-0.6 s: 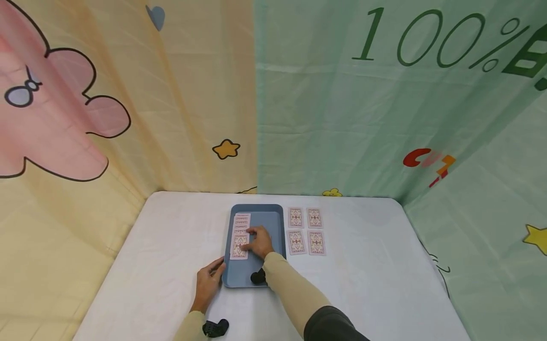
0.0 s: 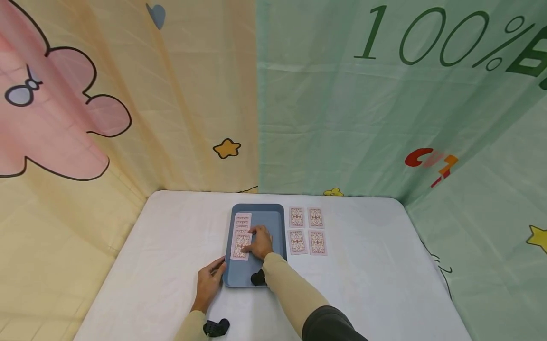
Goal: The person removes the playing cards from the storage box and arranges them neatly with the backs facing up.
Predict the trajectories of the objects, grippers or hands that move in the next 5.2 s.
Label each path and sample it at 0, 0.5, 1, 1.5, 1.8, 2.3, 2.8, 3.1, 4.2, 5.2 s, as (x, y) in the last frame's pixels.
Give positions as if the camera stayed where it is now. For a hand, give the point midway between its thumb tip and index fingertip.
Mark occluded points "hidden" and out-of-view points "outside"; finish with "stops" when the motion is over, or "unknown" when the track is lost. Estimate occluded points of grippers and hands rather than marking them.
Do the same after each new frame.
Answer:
red-backed playing card: (240, 247) (243, 246) (250, 245) (271, 244) (285, 244) (302, 254) (302, 267) stops
right hand: (242, 243) (246, 239) (253, 236) (276, 235) (290, 234) (306, 244) (306, 258) (305, 261) (304, 254) (252, 233)

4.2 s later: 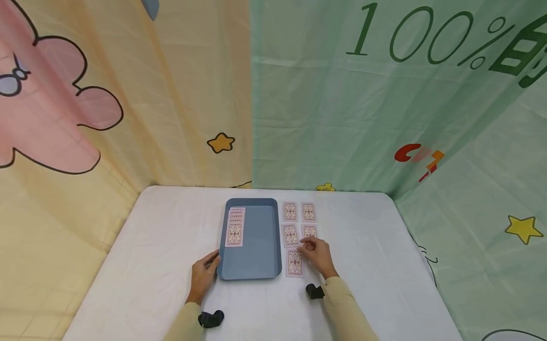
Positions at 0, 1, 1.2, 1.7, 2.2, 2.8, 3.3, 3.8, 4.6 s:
red-backed playing card: (234, 234) (234, 234) (234, 234) (234, 234) (234, 234) (236, 239) (239, 240) (246, 243) (272, 244)
right hand: (298, 248) (246, 227) (240, 228) (237, 229) (234, 232) (235, 234) (240, 232) (246, 233) (273, 233)

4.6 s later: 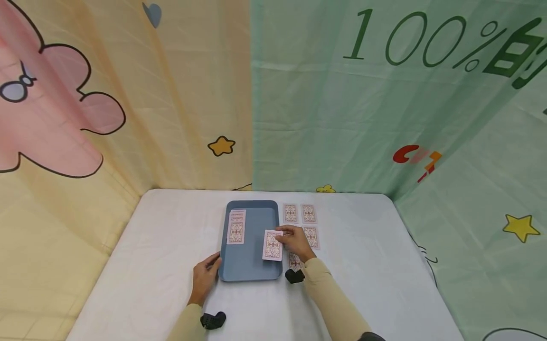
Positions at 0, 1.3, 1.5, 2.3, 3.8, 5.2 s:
red-backed playing card: (273, 245) (317, 265) stops
right hand: (273, 234) (319, 255) (319, 257) (319, 256) (248, 226) (237, 230)

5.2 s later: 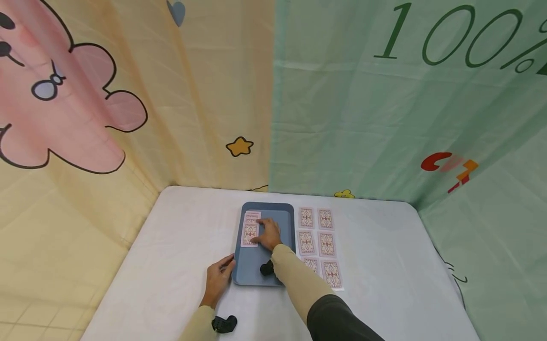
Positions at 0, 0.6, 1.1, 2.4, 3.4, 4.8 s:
red-backed playing card: (250, 235) (251, 236) (254, 237) (289, 233) (338, 221) (346, 219)
right hand: (251, 232) (253, 234) (257, 230) (291, 220) (341, 212) (352, 214)

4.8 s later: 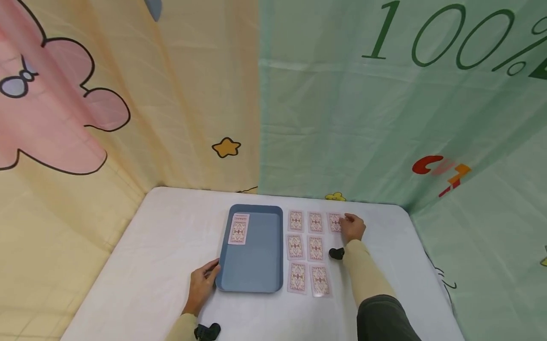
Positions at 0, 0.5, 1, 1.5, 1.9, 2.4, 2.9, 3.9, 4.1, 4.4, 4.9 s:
red-backed playing card: (238, 233) (238, 233) (238, 233) (238, 233) (238, 233) (237, 233) (238, 235) (248, 239) (251, 240) (260, 244) (279, 242)
right hand: (342, 218) (313, 215) (283, 219) (255, 221) (245, 225) (238, 227) (239, 232) (250, 230) (252, 231) (260, 233) (281, 233)

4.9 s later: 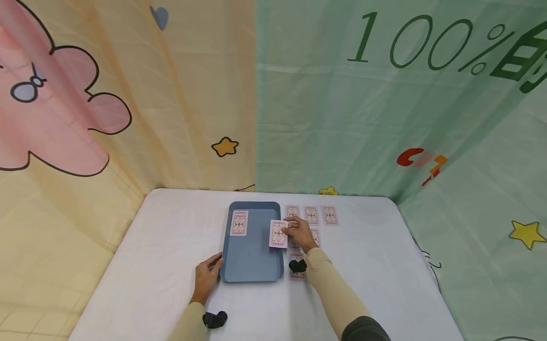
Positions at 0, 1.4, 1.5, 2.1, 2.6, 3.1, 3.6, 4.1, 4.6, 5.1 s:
red-backed playing card: (279, 234) (334, 238) stops
right hand: (280, 226) (336, 229) (337, 231) (335, 233) (334, 232) (334, 230) (307, 223) (279, 217) (259, 216) (247, 218)

